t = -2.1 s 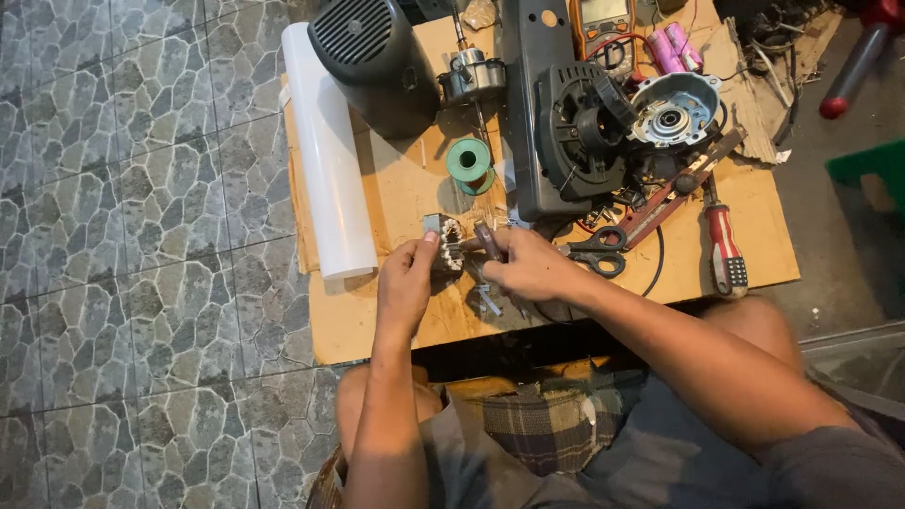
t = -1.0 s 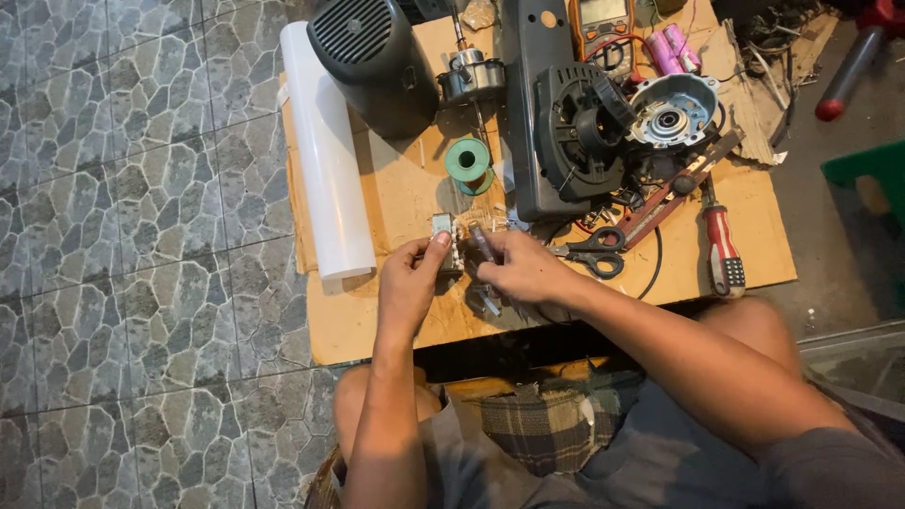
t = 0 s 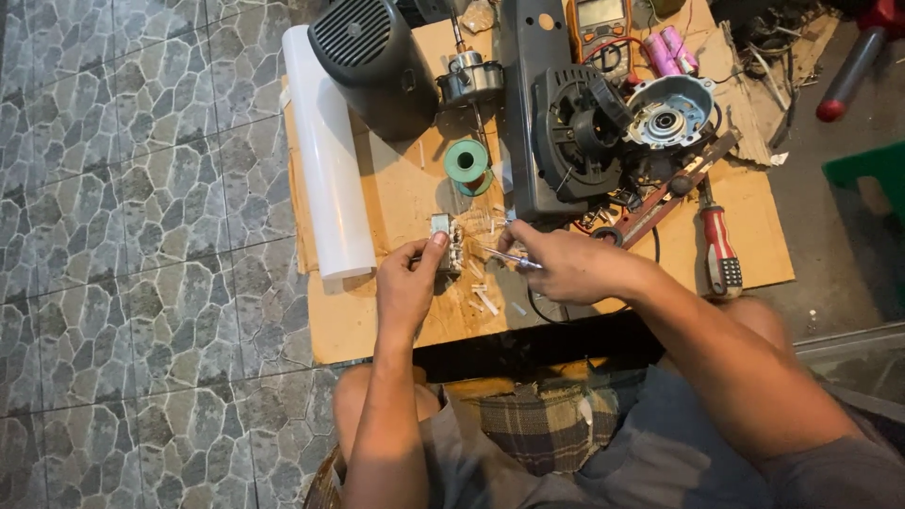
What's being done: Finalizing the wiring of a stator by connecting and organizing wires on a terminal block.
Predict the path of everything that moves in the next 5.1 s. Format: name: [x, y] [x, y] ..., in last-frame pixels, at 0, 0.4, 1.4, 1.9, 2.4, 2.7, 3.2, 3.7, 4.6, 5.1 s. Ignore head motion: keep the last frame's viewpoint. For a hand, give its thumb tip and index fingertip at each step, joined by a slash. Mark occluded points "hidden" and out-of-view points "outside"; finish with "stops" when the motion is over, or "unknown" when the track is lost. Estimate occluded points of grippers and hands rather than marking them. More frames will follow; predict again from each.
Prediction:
small motor stator with white slot insulation: [445, 243] [444, 244] [444, 245] [445, 245] [445, 245] [446, 244] [446, 244] [448, 244] [494, 211] [523, 223]
left hand: [442, 237]/[444, 249] [444, 234]/[444, 249] [447, 234]/[446, 243] [447, 236]/[445, 245] [444, 237]/[439, 243] [445, 235]/[439, 243] [445, 239]/[442, 246] [447, 237]/[442, 245] [467, 209]/[469, 213] [489, 218]/[500, 211]
right hand: [525, 278]/[515, 256] [499, 261]/[478, 253] [492, 255]/[471, 243] [492, 260]/[473, 251] [489, 257]/[476, 249] [486, 256]/[473, 248] [491, 251]/[478, 246] [488, 254]/[476, 250] [530, 245]/[529, 237] [551, 250]/[543, 238]

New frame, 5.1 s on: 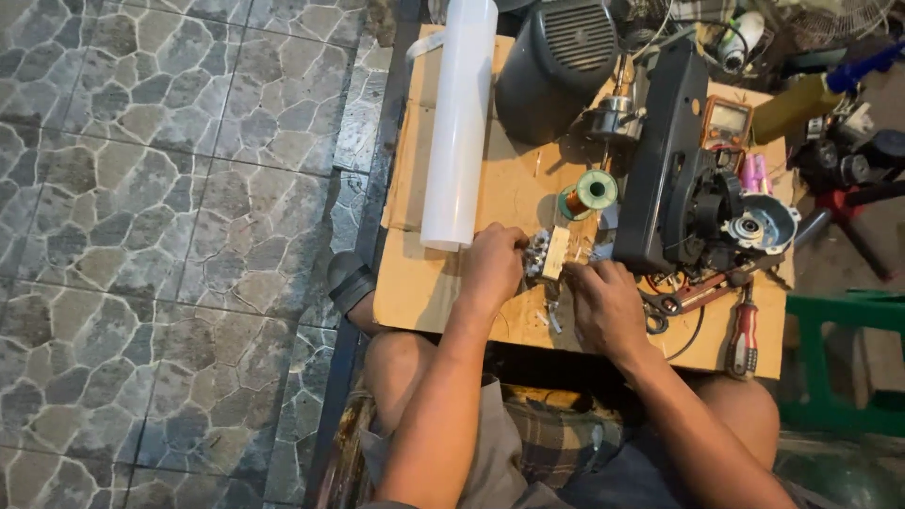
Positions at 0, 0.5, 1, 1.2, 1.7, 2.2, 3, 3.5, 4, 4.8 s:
small motor stator with white slot insulation: [549, 254] [518, 266] [469, 277] stops
left hand: [515, 249]/[525, 242] [489, 268]/[501, 263] [445, 281]/[459, 278] [440, 281]/[452, 281] stops
right hand: [577, 282]/[569, 270] [547, 282]/[542, 274] [513, 283]/[501, 278] [506, 289]/[495, 283] [505, 288]/[502, 287] [504, 292]/[500, 287] [505, 290]/[496, 284] [500, 289]/[497, 287] [505, 289]/[504, 287] [490, 290]/[482, 280]

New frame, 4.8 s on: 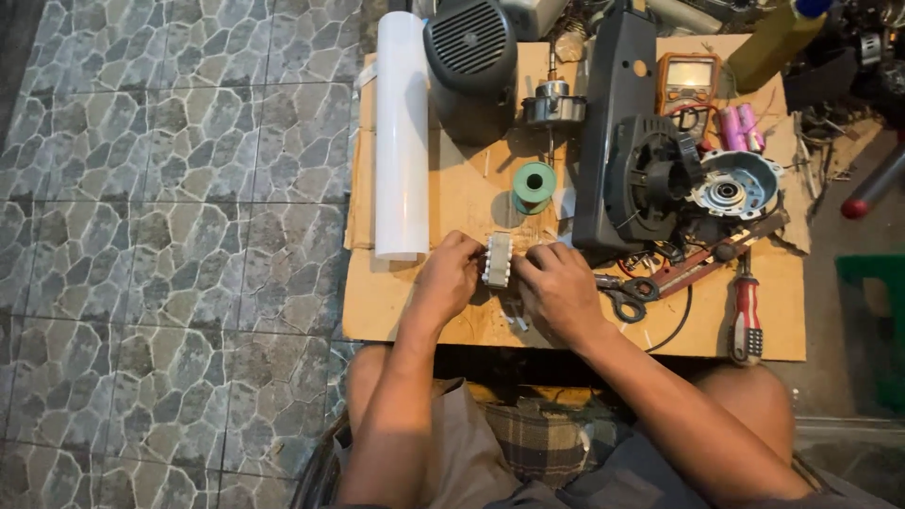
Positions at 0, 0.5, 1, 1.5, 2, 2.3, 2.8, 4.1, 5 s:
left hand: [472, 262]/[484, 256] [470, 264]/[482, 257] [469, 266]/[481, 257] [468, 265]/[481, 259] [470, 263]/[482, 260] [473, 259]/[482, 258] [474, 271]/[480, 259] [470, 271]/[476, 258] [449, 275]/[448, 268]
right hand: [520, 275]/[515, 264] [521, 272]/[523, 270] [539, 274]/[533, 269] [523, 266]/[522, 258] [513, 256]/[515, 257] [514, 259]/[518, 258] [514, 262]/[511, 248] [501, 296]/[491, 230] [494, 298]/[492, 218]

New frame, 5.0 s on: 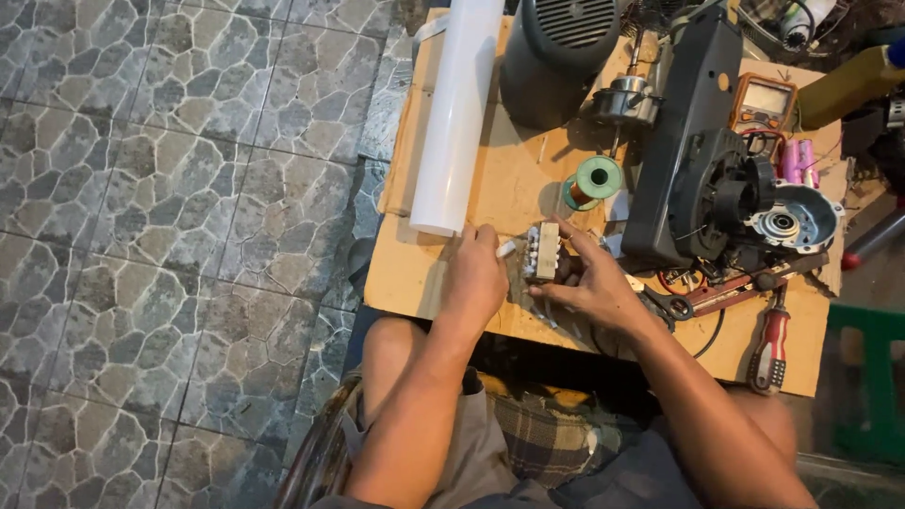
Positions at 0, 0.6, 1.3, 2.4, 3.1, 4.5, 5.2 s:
small motor stator with white slot insulation: [544, 252] [544, 252] [543, 251] [542, 251] [546, 251] [547, 253] [565, 255]
left hand: [492, 258]/[493, 250] [518, 260]/[524, 251] [512, 261]/[516, 250] [512, 261]/[515, 252] [510, 264]/[516, 258] [513, 257]/[510, 246] [555, 242]/[561, 233]
right hand: [542, 289]/[554, 206] [579, 255]/[573, 219] [573, 261]/[558, 253] [575, 254]/[559, 255] [569, 254]/[563, 253] [572, 264]/[571, 264] [570, 266]/[567, 258]

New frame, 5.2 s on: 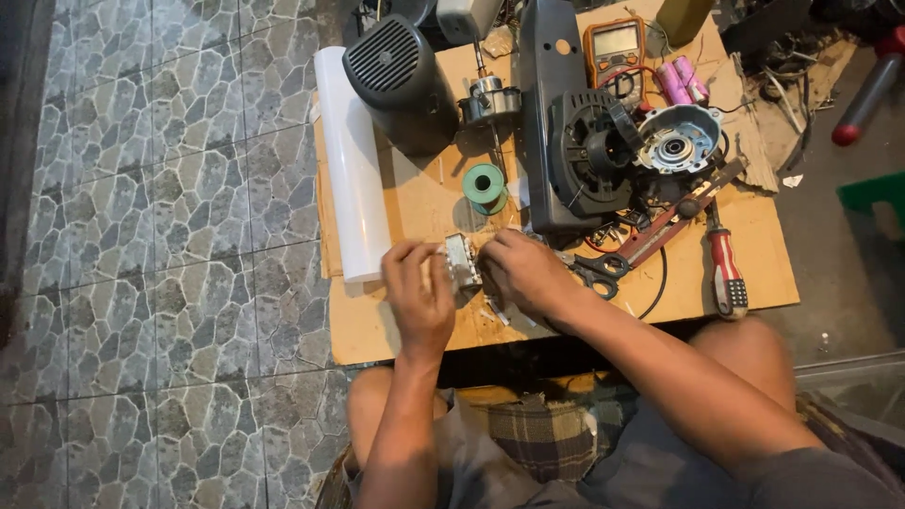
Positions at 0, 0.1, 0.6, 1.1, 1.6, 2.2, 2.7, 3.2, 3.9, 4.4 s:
small white insulation piece: hidden hidden [494, 242] [475, 235] [471, 234] [476, 240] hidden hidden hidden hidden
left hand: [436, 256]/[437, 246] [459, 248]/[459, 239] [482, 249]/[487, 243] [454, 241]/[464, 233] [442, 275]/[449, 267] [442, 273]/[449, 268] [444, 278]/[452, 271] stops
right hand: [493, 264]/[489, 258] [493, 262]/[484, 248] [493, 251]/[486, 226] [498, 251]/[496, 244] [482, 243]/[479, 238] [487, 244]/[488, 238] [497, 248]/[486, 242] [489, 260]/[489, 259] stops

